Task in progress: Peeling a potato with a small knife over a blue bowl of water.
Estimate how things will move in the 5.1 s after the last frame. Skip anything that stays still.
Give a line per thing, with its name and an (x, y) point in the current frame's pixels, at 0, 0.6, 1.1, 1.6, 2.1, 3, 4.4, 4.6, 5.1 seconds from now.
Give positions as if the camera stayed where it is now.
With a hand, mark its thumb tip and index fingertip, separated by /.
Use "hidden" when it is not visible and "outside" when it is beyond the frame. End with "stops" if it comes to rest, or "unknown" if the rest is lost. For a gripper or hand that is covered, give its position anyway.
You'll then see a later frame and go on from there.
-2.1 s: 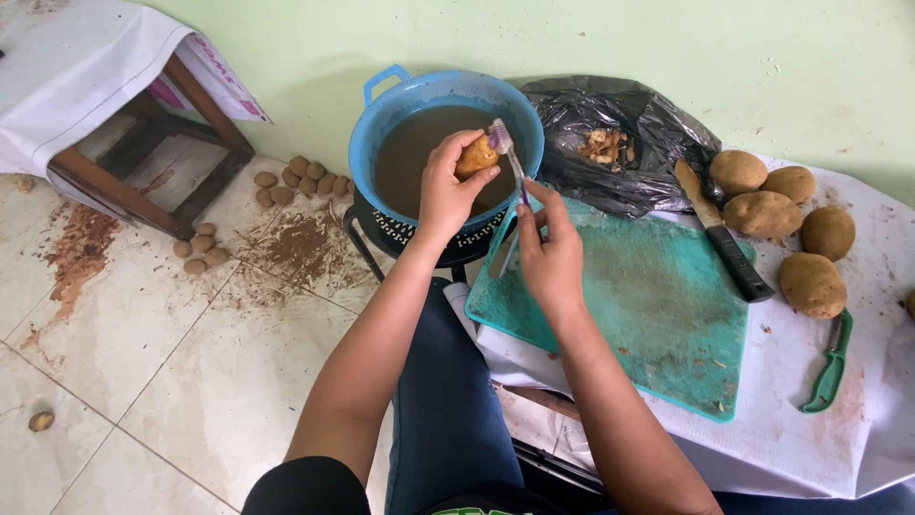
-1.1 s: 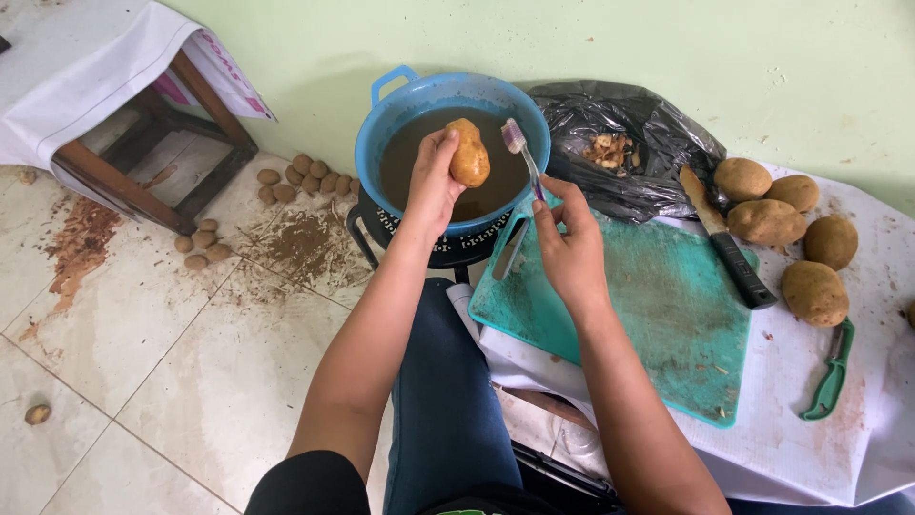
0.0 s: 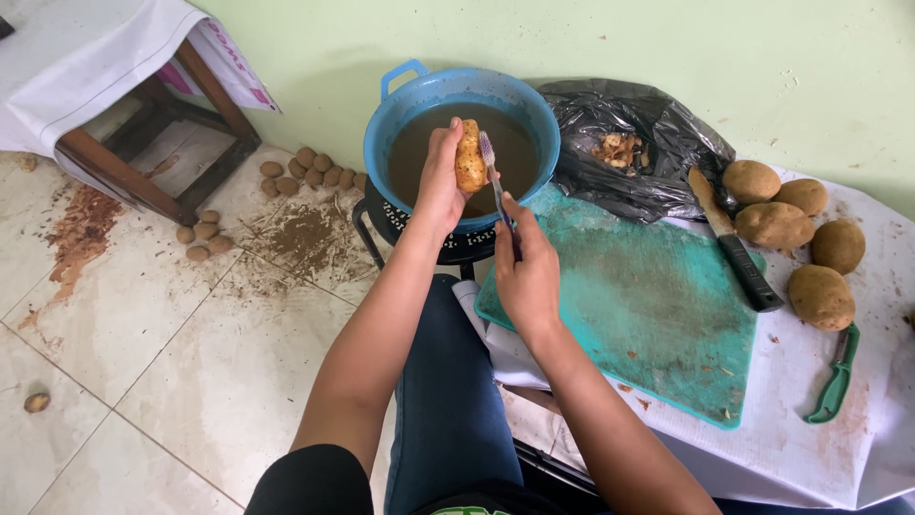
purple and clear toothbrush: (499, 195) (498, 215) (500, 204) (506, 197) (494, 196) (500, 209) (499, 224) (506, 184) (509, 186)
left hand: (456, 118)/(460, 138) (450, 119)/(454, 140) (462, 125)/(464, 145) (472, 125)/(472, 144) (461, 121)/(465, 141) (455, 121)/(462, 141) (447, 120)/(447, 138) (466, 124)/(471, 138) (466, 126)/(475, 124)
right hand: (506, 227)/(503, 200) (506, 245)/(501, 217) (505, 236)/(502, 209) (511, 232)/(510, 203) (498, 225)/(498, 198) (508, 240)/(505, 212) (500, 252)/(500, 228) (510, 213)/(509, 188) (511, 217)/(511, 190)

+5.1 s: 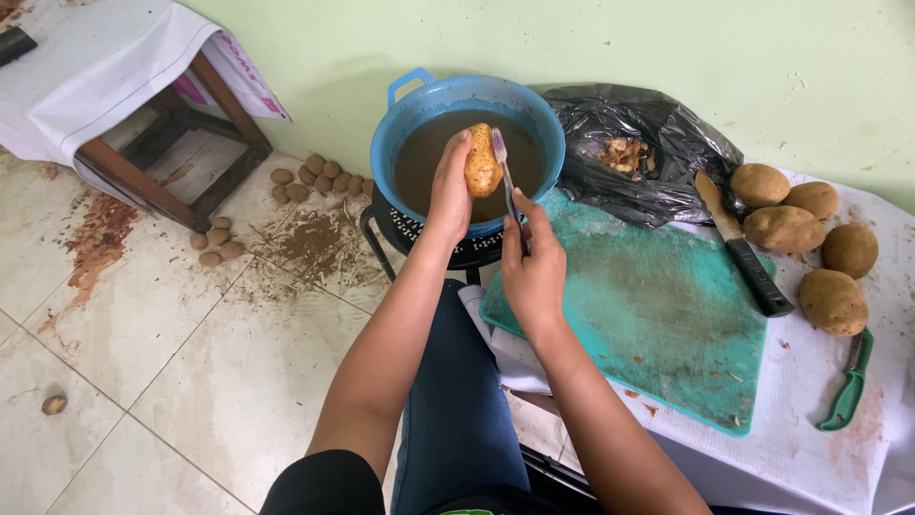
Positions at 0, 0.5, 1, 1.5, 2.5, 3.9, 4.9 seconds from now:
purple and clear toothbrush: (510, 192) (508, 184) (512, 174) (522, 189) (526, 172) (522, 177) (514, 211)
left hand: (468, 133)/(477, 131) (476, 140)/(482, 128) (498, 146)/(499, 129) (505, 158)/(494, 125) (491, 139)/(497, 126) (471, 135)/(484, 127) (462, 139)/(498, 133)
right hand: (513, 222)/(513, 196) (509, 212)/(510, 186) (516, 205)/(514, 179) (526, 221)/(526, 194) (532, 202)/(532, 176) (526, 207)/(526, 181) (518, 239)/(519, 213)

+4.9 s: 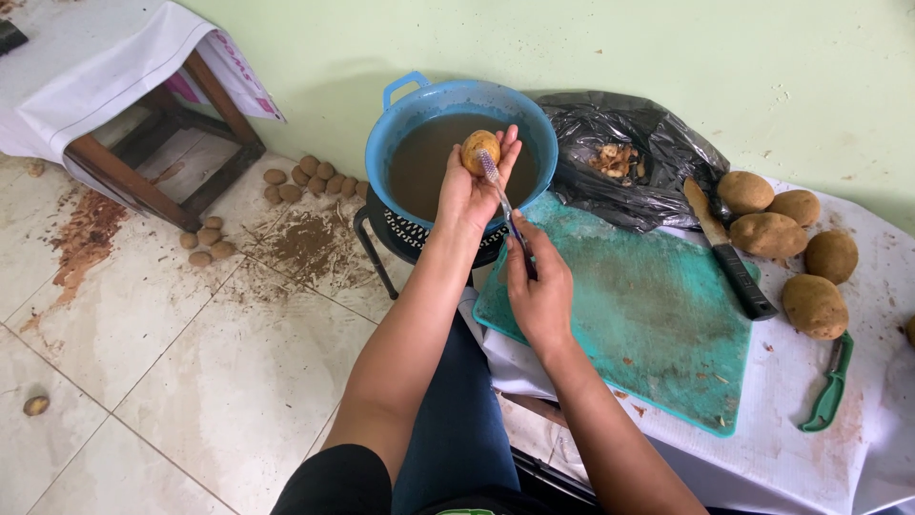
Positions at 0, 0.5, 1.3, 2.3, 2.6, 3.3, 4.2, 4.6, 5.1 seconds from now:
purple and clear toothbrush: (509, 213) (514, 191) (519, 195) (509, 187) (511, 198) (515, 176) (510, 182) (512, 186) (503, 201)
left hand: (458, 143)/(494, 138) (452, 133)/(483, 131) (462, 131)/(471, 127) (473, 121)/(477, 136) (452, 119)/(454, 136) (480, 113)/(471, 119) (443, 122)/(475, 137) (461, 148)/(490, 155) (438, 139)/(470, 142)
right hand: (513, 242)/(514, 216) (518, 225)/(521, 198) (518, 225)/(522, 199) (508, 219)/(509, 190) (512, 225)/(512, 199) (515, 202)/(517, 179) (510, 211)/(512, 183) (513, 215)/(517, 190) (505, 228)/(508, 204)

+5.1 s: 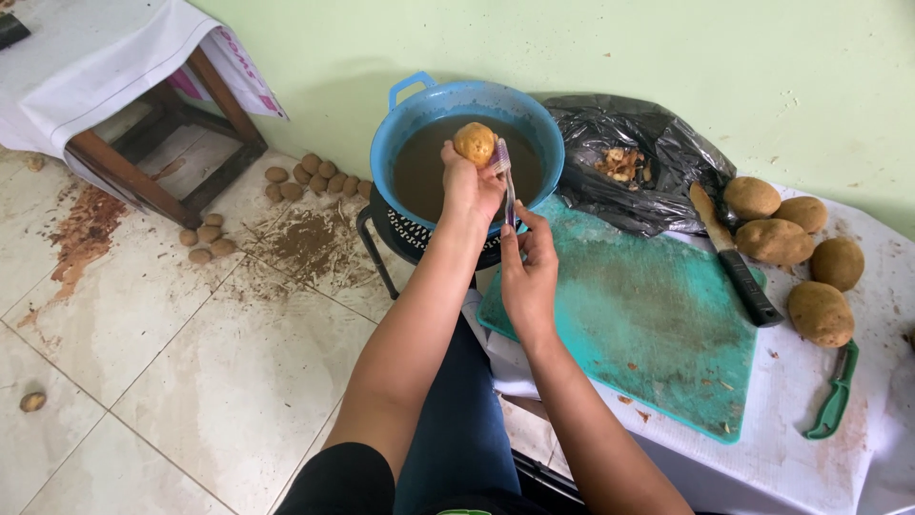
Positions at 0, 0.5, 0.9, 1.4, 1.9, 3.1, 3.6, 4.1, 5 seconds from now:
wet yellow-brown potato: (475, 145) (493, 150) (492, 145) (504, 153) (508, 158) (493, 141) (496, 148) (491, 155) (493, 160)
purple and clear toothbrush: (510, 203) (526, 210) (530, 209) (550, 203) (551, 187) (529, 187) (529, 180) (522, 177) (527, 184)
left hand: (445, 139)/(477, 142) (475, 122)/(481, 107) (517, 144)/(483, 125) (522, 177)/(510, 130) (526, 183)/(518, 140) (487, 131)/(478, 105) (484, 130)/(489, 122) (486, 129)/(485, 132) (475, 133)/(483, 140)
right hand: (512, 230)/(516, 206) (529, 232)/(529, 211) (531, 234)/(535, 210) (554, 231)/(556, 208) (554, 214)/(556, 191) (533, 217)/(533, 192) (531, 209)/(534, 185) (525, 205)/(524, 179) (530, 213)/(532, 186)

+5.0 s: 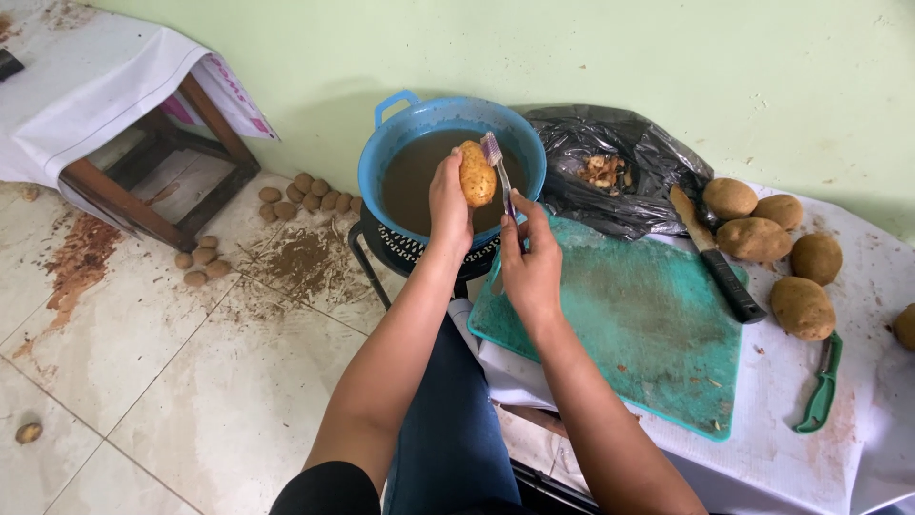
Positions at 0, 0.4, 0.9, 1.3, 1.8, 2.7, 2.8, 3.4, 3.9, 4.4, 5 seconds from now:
wet yellow-brown potato: (476, 173) (487, 179) (469, 175) (467, 173) (457, 169) (456, 166) (471, 172) (445, 164) (461, 170) (462, 160) (454, 164)
purple and clear toothbrush: (508, 195) (512, 196) (500, 214) (501, 215) (491, 224) (502, 206) (503, 199) (494, 221) (503, 198) (506, 199) (488, 208)
left hand: (456, 148)/(465, 155) (470, 151)/(476, 154) (451, 143)/(458, 151) (455, 136)/(453, 153) (436, 136)/(448, 148) (425, 139)/(441, 145) (433, 155)/(449, 161) (425, 144)/(422, 168) (446, 140)/(430, 184) (450, 140)/(440, 147) (435, 133)/(444, 145)
right hand: (512, 222)/(513, 197) (515, 221)/(516, 198) (501, 241)/(502, 216) (503, 245)/(504, 221) (493, 251)/(493, 227) (504, 234)/(505, 210) (505, 226)/(507, 204) (493, 247)/(495, 223) (504, 226)/(507, 201) (509, 228)/(510, 203) (492, 237)/(492, 214)

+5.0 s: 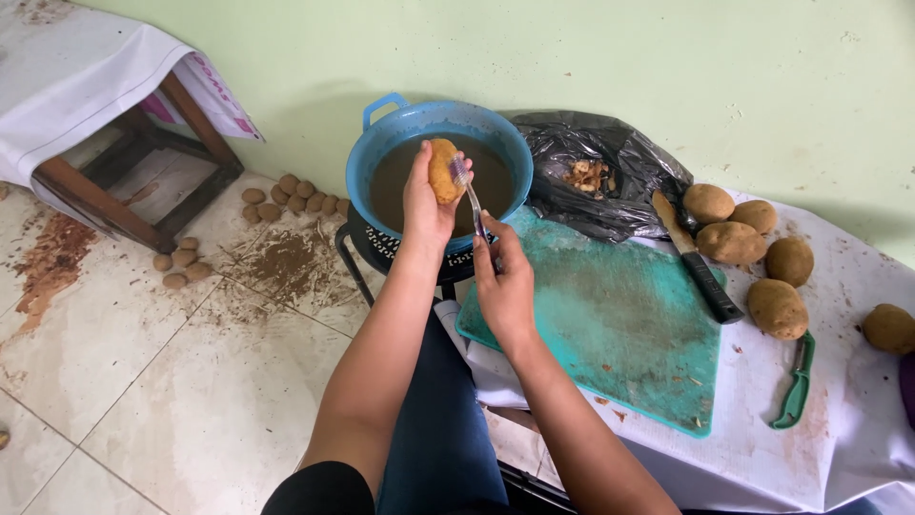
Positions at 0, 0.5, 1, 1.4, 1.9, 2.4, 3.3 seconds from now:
wet yellow-brown potato: (445, 170) (462, 179) (454, 170) (447, 167) (452, 175) (478, 168) (417, 166)
purple and clear toothbrush: (478, 213) (496, 204) (488, 207) (483, 214) (484, 215) (517, 202) (512, 199)
left hand: (426, 139)/(435, 151) (441, 148)/(455, 149) (444, 143)/(443, 146) (440, 140)/(437, 149) (434, 151)/(439, 157) (502, 179)/(480, 143) (439, 163)/(414, 142)
right hand: (482, 243)/(481, 219) (498, 230)/(501, 209) (491, 231)/(490, 211) (489, 239)/(488, 218) (489, 239)/(488, 218) (519, 226)/(522, 203) (502, 190)/(500, 184)

